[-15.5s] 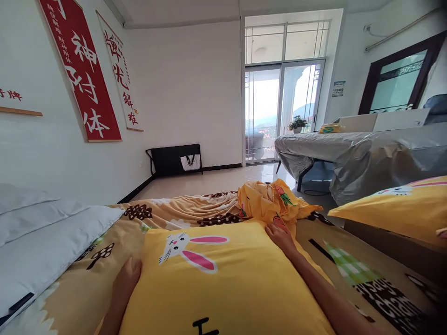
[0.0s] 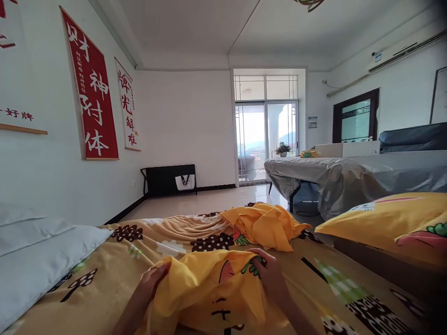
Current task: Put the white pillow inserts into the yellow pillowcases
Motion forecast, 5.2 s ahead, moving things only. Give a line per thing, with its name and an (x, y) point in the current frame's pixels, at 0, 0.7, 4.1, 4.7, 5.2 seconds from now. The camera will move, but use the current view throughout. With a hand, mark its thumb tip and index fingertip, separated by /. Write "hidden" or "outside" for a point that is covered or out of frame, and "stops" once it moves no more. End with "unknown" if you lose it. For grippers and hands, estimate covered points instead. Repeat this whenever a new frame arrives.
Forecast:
empty yellow pillowcase: (210, 288) hidden (189, 298) (191, 292) (201, 295)

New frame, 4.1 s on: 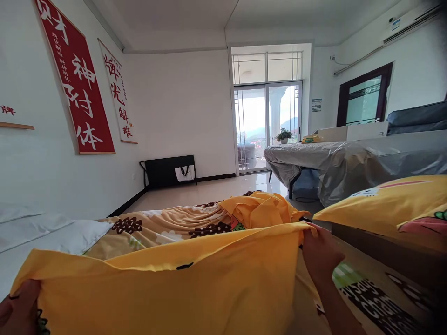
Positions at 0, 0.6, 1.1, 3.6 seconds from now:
empty yellow pillowcase: (182, 288) (186, 282) (193, 286) (189, 299)
right hand: (306, 225)/(303, 225) (286, 228)/(285, 235) (285, 231)/(278, 228) (239, 260)/(238, 263)

